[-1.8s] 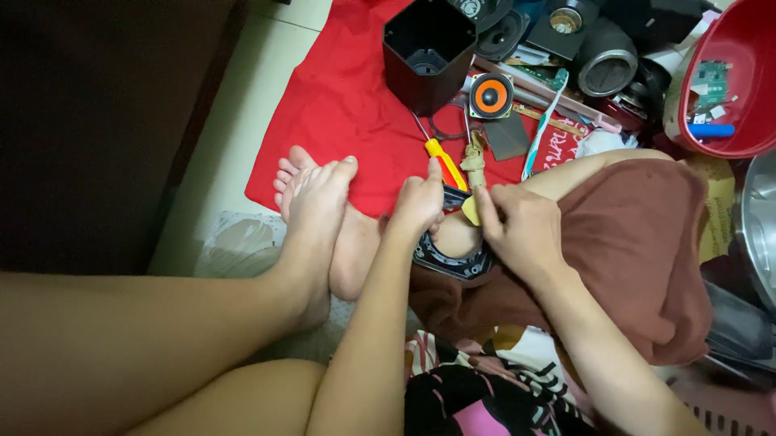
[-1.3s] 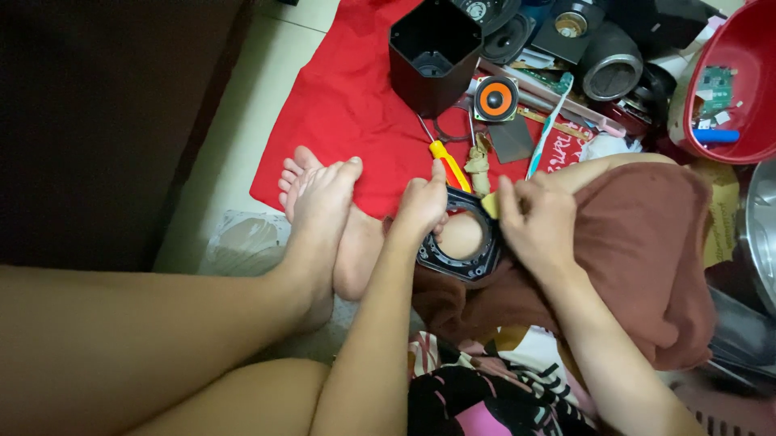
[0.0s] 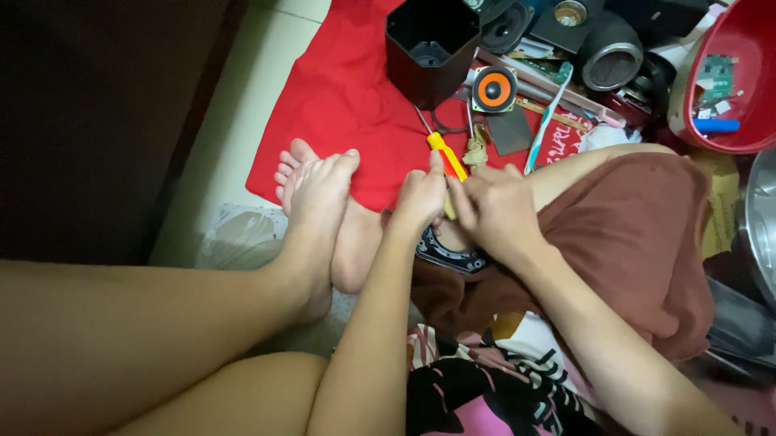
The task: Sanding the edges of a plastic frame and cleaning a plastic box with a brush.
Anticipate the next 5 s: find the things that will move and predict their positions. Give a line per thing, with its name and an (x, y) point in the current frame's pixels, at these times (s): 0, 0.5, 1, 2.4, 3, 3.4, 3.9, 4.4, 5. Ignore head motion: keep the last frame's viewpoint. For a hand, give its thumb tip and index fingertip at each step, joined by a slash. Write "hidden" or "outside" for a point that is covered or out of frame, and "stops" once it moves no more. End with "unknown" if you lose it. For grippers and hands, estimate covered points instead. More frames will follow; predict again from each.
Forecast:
black plastic frame with round hole: (451, 237) (455, 238) (459, 234) (527, 205) (501, 214) (509, 219) (514, 226) (524, 224) (545, 234)
small yellow sandpaper piece: (451, 202) (453, 199) (475, 177) (583, 162) (552, 172) (558, 177) (560, 177) (572, 177) (616, 166)
black open plastic box: (432, 51) (432, 51) (432, 51) (432, 51) (432, 51) (432, 51) (538, 57) (613, 115) (630, 145)
left hand: (444, 152)/(446, 198) (436, 154)/(445, 199) (444, 150)/(449, 203) (369, 253)/(375, 262) (390, 107)/(391, 86) (424, 126)/(412, 68) (517, 107)/(500, 108) (567, 148)/(564, 146) (551, 229)/(582, 163)
right hand: (449, 181)/(468, 203) (458, 173)/(477, 201) (488, 158)/(500, 190) (584, 168)/(582, 187) (558, 177)/(557, 198) (561, 179)/(562, 204) (564, 178)/(568, 204) (572, 176)/(576, 203) (616, 170)/(611, 205)

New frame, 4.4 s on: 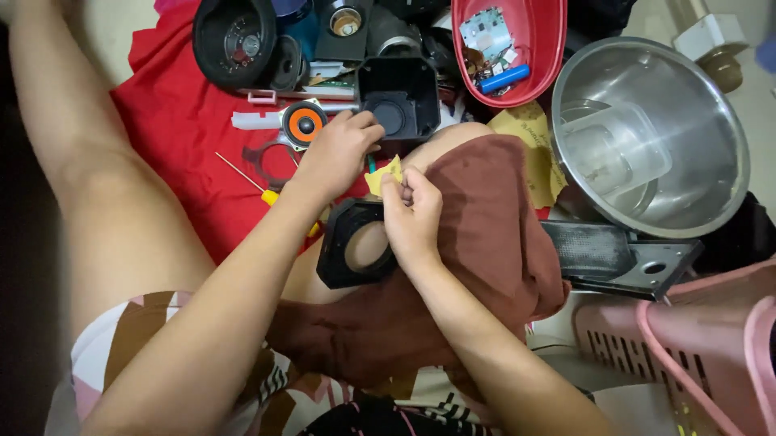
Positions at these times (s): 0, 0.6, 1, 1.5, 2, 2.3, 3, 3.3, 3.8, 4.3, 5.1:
black plastic frame with round hole: (360, 243) (348, 270) (273, 336) (270, 291) (278, 292) (292, 282) (353, 249) (403, 242) (412, 256) (434, 239) (358, 199)
small yellow sandpaper piece: (383, 177) (375, 178) (279, 210) (224, 217) (230, 191) (240, 194) (326, 168) (387, 163) (395, 174) (404, 180) (333, 155)
black open plastic box: (398, 98) (362, 167) stops
brown towel: (461, 254) (461, 254) (435, 275) (252, 353) (288, 370) (296, 346) (316, 354) (328, 376) (351, 330) (307, 323) (307, 323)
left hand: (379, 142)/(377, 141) (372, 247)/(373, 168) (322, 296)/(316, 264) (158, 271)/(182, 305) (218, 270)/(246, 243) (233, 232)/(259, 214) (258, 238)/(268, 242) (294, 377)/(291, 326) (264, 317)/(262, 295) (128, 281)/(102, 267) (120, 378)/(110, 367)
right hand: (385, 174)/(397, 202) (379, 180)/(390, 218) (292, 195)/(310, 260) (220, 206)/(233, 221) (217, 193)/(215, 170) (242, 183)/(239, 198) (333, 167)/(346, 200) (392, 144)/(415, 195) (396, 154)/(427, 213) (405, 142)/(427, 201) (332, 137)/(348, 172)

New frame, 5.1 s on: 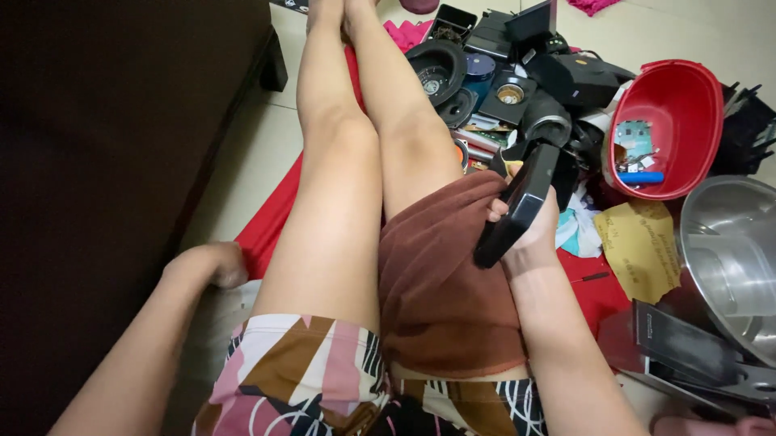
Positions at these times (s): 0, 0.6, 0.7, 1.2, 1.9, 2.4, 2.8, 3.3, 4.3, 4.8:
black plastic frame with round hole: (518, 206) (542, 202) (544, 206) (532, 178) (617, 195) (567, 184) (627, 284) (597, 239) (551, 251) (461, 234)
small yellow sandpaper piece: (514, 168) hidden hidden hidden hidden hidden (511, 229) hidden hidden hidden
brown towel: (449, 279) (449, 279) (440, 283) (407, 225) (366, 240) (361, 247) (346, 253) (346, 253) (346, 253) (352, 245)
left hand: (239, 285)/(230, 275) (382, 266)/(365, 212) (383, 284)/(371, 243) (328, 147)/(311, 160) (289, 179)/(293, 195) (524, 353)/(513, 314) (515, 272)/(534, 245) (480, 162)/(462, 147) (401, 293)/(405, 283) (415, 301)/(413, 289)
right hand: (518, 157)/(522, 183) (536, 173)/(524, 175) (536, 171)/(524, 173) (509, 167)/(499, 173) (553, 140)/(541, 146) (562, 149)/(545, 159) (562, 234)/(528, 230) (551, 242)/(545, 199) (523, 195)/(526, 215) (481, 172)/(469, 191)

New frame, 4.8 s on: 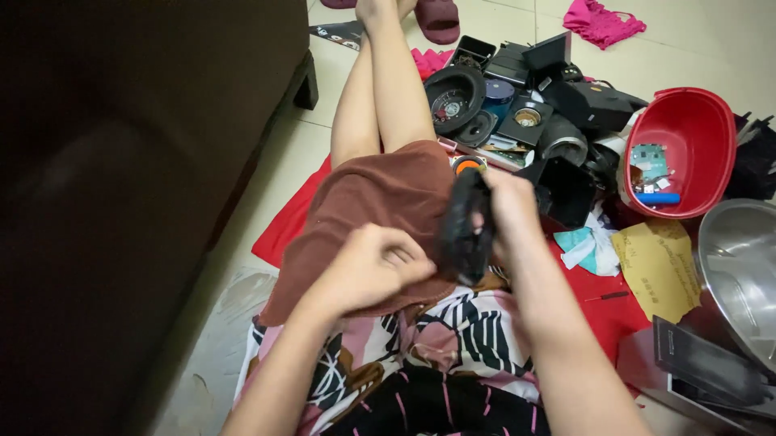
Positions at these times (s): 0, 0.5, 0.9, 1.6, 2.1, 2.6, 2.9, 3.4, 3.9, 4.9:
black plastic frame with round hole: (467, 226) (402, 236) (386, 245) (391, 241) (386, 244) (388, 243) (387, 243) (387, 240) stops
small yellow sandpaper piece: hidden (406, 196) (365, 194) (396, 193) (378, 202) (389, 199) (383, 201) (394, 201) (394, 205) (416, 196)
brown towel: (370, 218) (331, 226) stops
left hand: (424, 275)/(423, 267) (373, 207)/(374, 207) (320, 193)/(367, 207) (334, 197)/(373, 213) (332, 195)/(371, 218) (332, 196)/(373, 219) (332, 197)/(371, 218) (334, 193)/(371, 217) (335, 193)/(370, 217) (338, 188)/(372, 228)
right hand: (484, 170)/(474, 186) (414, 189)/(424, 208) (369, 198)/(384, 200) (408, 180)/(406, 207) (380, 190)/(391, 193) (392, 189)/(396, 192) (387, 194)/(392, 195) (395, 190)/(401, 195) (392, 192)/(400, 200) (395, 181)/(409, 188)

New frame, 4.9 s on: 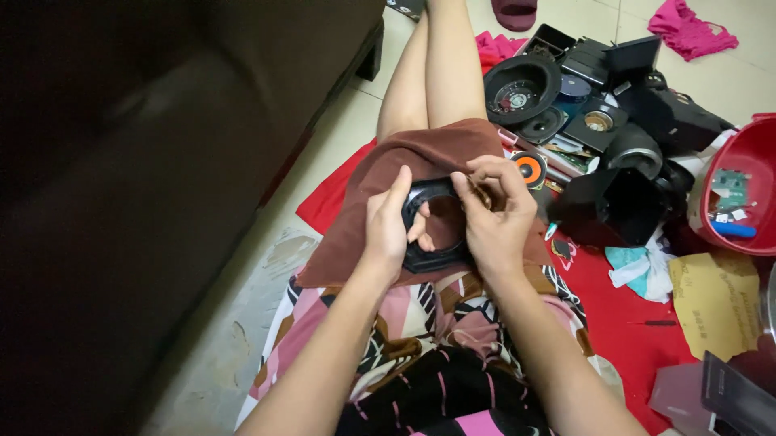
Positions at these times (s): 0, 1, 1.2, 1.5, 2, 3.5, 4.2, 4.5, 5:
black plastic frame with round hole: (435, 225) (441, 227) (439, 231) (433, 232) (435, 224) (437, 232) (447, 230) (457, 234) (466, 243)
small yellow sandpaper piece: (478, 189) (449, 175) (436, 179) (423, 184) (439, 165) (440, 178) (457, 170) (472, 173) (473, 187)
left hand: (400, 167)/(426, 214) (411, 168)/(433, 213) (408, 169)/(434, 213) (398, 169)/(435, 211) (381, 165)/(433, 205) (390, 166)/(446, 196) (409, 155)/(463, 189) (426, 157)/(472, 192) (436, 177)/(475, 212)
right hand: (459, 170)/(473, 179) (467, 166)/(450, 172) (451, 165)/(435, 172) (434, 166)/(424, 182) (454, 158)/(439, 173) (455, 177)/(447, 174) (475, 166)/(466, 164) (489, 174)/(481, 168) (487, 188)/(481, 185)

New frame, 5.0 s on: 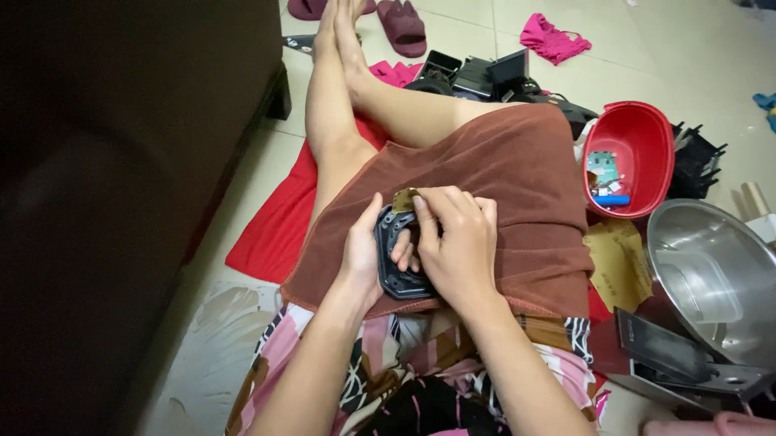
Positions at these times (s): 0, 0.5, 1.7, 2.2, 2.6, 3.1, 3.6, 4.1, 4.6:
black plastic frame with round hole: (407, 251) (403, 252) (410, 242) (393, 250) (388, 239) (394, 243) (372, 242) (379, 239) (357, 237)
small yellow sandpaper piece: (404, 200) (400, 201) (418, 189) (385, 199) (374, 219) (392, 200) (375, 174) (384, 174) (345, 195)
left hand: (371, 194)/(411, 221) (366, 187)/(391, 241) (370, 176)/(414, 215) (340, 186)/(389, 213) (328, 187)/(380, 206) (350, 195)/(391, 221) (304, 198)/(355, 210) (319, 205)/(368, 222) (308, 204)/(353, 214)
right hand: (416, 199)/(411, 198) (411, 199)/(404, 201) (432, 184)/(420, 196) (397, 200)/(391, 194) (385, 208)/(378, 206) (395, 189)/(394, 189) (385, 180)/(380, 162) (397, 176)/(388, 165) (357, 204)/(350, 185)

